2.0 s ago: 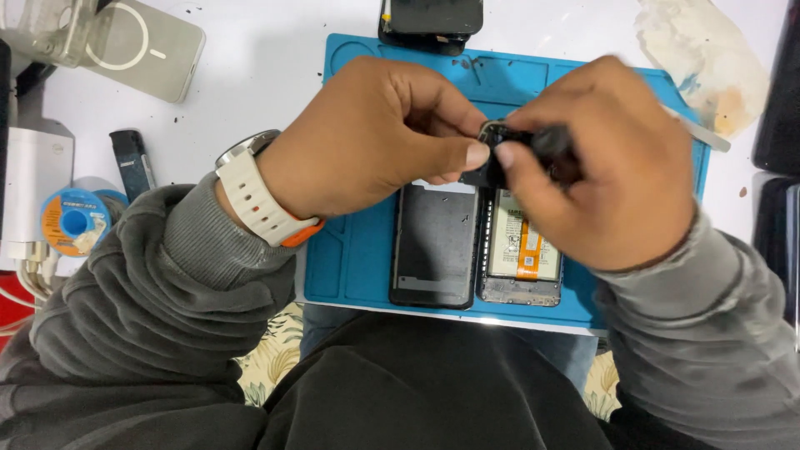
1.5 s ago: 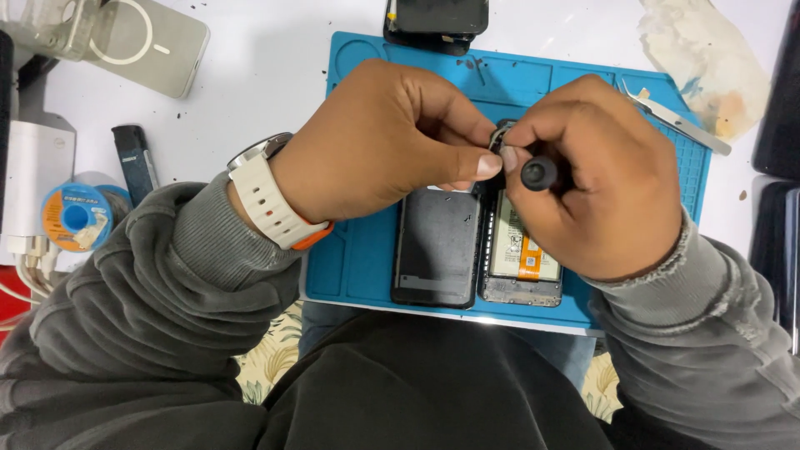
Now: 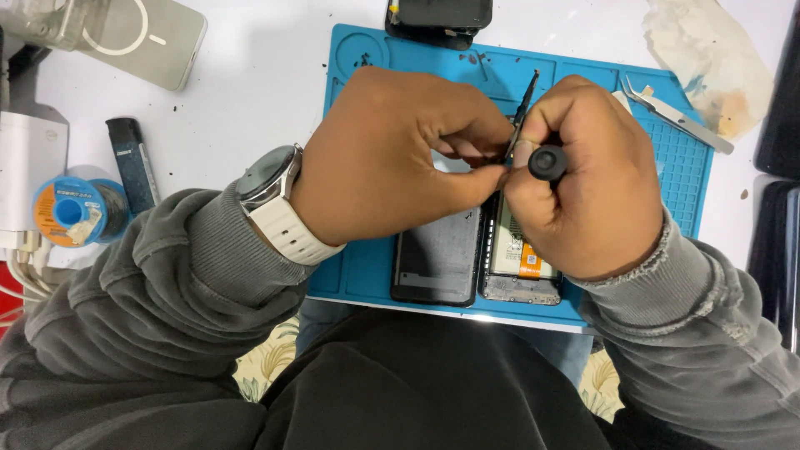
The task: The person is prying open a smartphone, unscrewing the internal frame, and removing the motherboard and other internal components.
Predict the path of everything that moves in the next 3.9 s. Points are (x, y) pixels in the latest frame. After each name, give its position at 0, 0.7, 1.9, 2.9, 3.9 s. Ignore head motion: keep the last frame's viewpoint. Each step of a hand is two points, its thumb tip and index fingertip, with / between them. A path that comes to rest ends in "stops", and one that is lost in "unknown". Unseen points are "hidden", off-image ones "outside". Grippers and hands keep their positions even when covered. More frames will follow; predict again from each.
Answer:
black screwdriver: (546, 162) (536, 166) (594, 114) (690, 74) (740, 58)
black plastic motherboard cover: (520, 121) (461, 47) (505, 120) (461, 128) (459, 149)
left hand: (500, 163)/(494, 166) (411, 42)/(398, 72) (487, 120)/(477, 93) (442, 94)/(460, 94) (438, 113)/(452, 106)
right hand: (537, 166)/(532, 150) (535, 174)/(511, 155) (527, 110)/(535, 121) (626, 61)/(643, 38) (719, 62)/(715, 30)

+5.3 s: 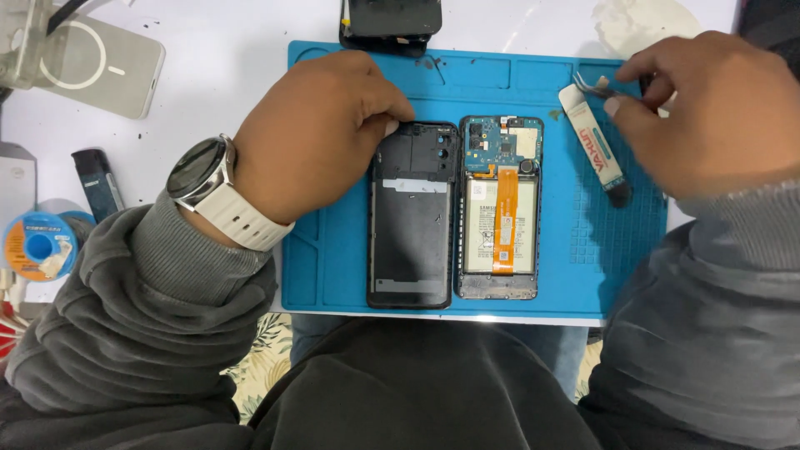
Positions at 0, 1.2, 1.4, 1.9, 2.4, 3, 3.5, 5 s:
curved metal tweezers: (612, 90) (552, 155) (548, 156) (543, 161) (547, 150) (568, 156) (564, 157) (566, 149)
left hand: (387, 117)/(407, 114) (393, 118)/(410, 115) (394, 121)/(411, 112) (399, 122)/(413, 116) (404, 122)/(413, 118) stops
right hand: (609, 97)/(626, 67) (559, 181)/(550, 157) (558, 179)/(548, 159) (553, 181)/(545, 158) (565, 168)/(549, 145) (579, 171)/(566, 161) (576, 166)/(558, 154) (579, 159)/(560, 148)

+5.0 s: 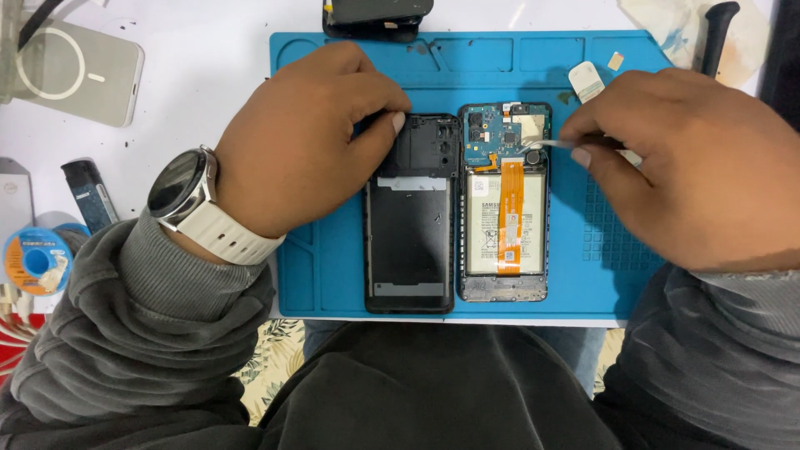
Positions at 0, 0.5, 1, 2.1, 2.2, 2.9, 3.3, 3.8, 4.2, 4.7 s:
curved metal tweezers: (570, 144) (562, 149) (562, 179) (579, 132) (579, 132) (566, 134) (562, 128) (566, 128) (564, 127) (554, 121)
right hand: (591, 148)/(570, 137) (586, 155)/(563, 139) (577, 140)/(566, 118) (581, 131)/(581, 115) (580, 130)/(583, 118) (567, 139)/(571, 127) (573, 133)/(581, 152) (576, 133)/(578, 135) (572, 128)/(576, 128) (573, 125)/(571, 119)

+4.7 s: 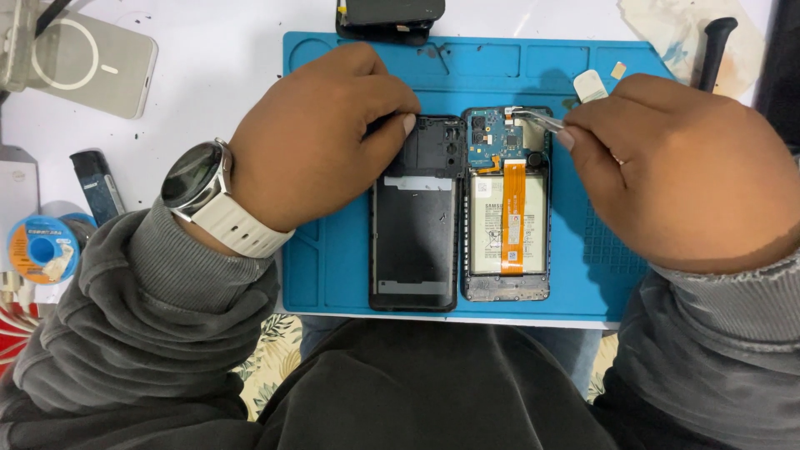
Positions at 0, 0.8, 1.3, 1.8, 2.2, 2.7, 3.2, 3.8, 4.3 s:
curved metal tweezers: (558, 125) (523, 160) (540, 139) (543, 137) (539, 141) (538, 141) (536, 142) (529, 141) (510, 160)
small front camera module: (512, 114) (455, 193) (422, 239) stops
tiny dark camera module: hidden hidden (482, 139) (482, 139) (482, 139) (482, 139) (482, 139) (482, 139) (468, 164)
right hand: (576, 129)/(574, 123) (556, 165)/(555, 168) (562, 149)/(562, 127) (566, 149)/(566, 129) (562, 151)/(559, 136) (561, 153)/(557, 138) (559, 153)/(554, 136) (554, 151)/(544, 135) (559, 168)/(531, 162)

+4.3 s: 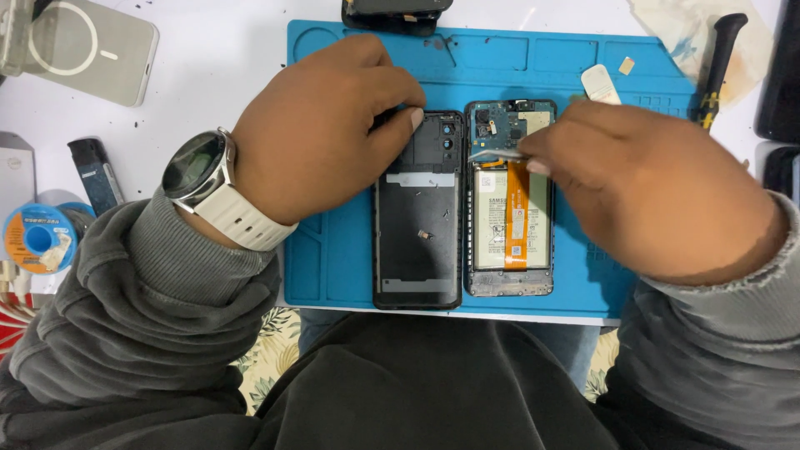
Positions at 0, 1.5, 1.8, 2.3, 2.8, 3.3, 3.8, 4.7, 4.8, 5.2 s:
curved metal tweezers: (515, 155) (542, 131) (495, 179) (545, 118) (609, 68) (613, 142) (610, 141) (609, 126) stops
tiny dark camera module: (472, 159) hidden (436, 191) stops
tiny camera module with silver connector: (491, 127) (493, 130) (450, 189) stops
right hand: (563, 164)/(536, 157) (565, 140)/(558, 120) (517, 187)/(508, 181) (560, 136)/(556, 104) (625, 84)/(633, 70) (603, 146)/(606, 128) (601, 146)/(596, 127) (600, 130)/(597, 110) (605, 128)/(605, 102) (600, 129)/(599, 110)

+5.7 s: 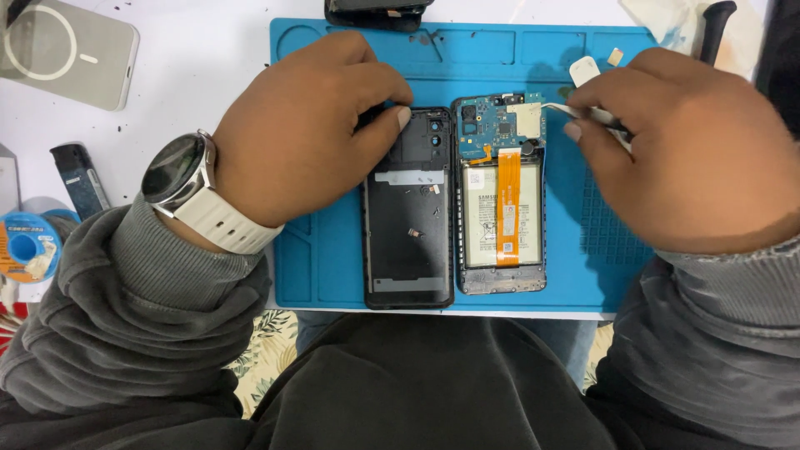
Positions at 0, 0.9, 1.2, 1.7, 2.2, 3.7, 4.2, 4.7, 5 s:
curved metal tweezers: (595, 115) (592, 118) (588, 104) (557, 120) (559, 110) (564, 130) (503, 139) (500, 137) (492, 139)
blue phone motherboard: (502, 121) (509, 125) (511, 113) (473, 144) (474, 131) (462, 118) (476, 117) (470, 124) (468, 128)
left hand: (401, 111)/(404, 101) (401, 110)/(404, 100) (402, 109)/(405, 100) (398, 94)/(413, 90) (430, 135)/(404, 154) (434, 123)/(451, 89) (438, 128)/(460, 86) (436, 134)/(461, 90) (437, 133)/(462, 93)
right hand: (582, 123)/(580, 98) (610, 115)/(588, 100) (620, 105)/(594, 87) (574, 119)/(561, 104) (585, 114)/(567, 99) (559, 138)/(560, 80) (533, 128)/(516, 117) (529, 140)/(506, 125) (535, 142)/(499, 130)

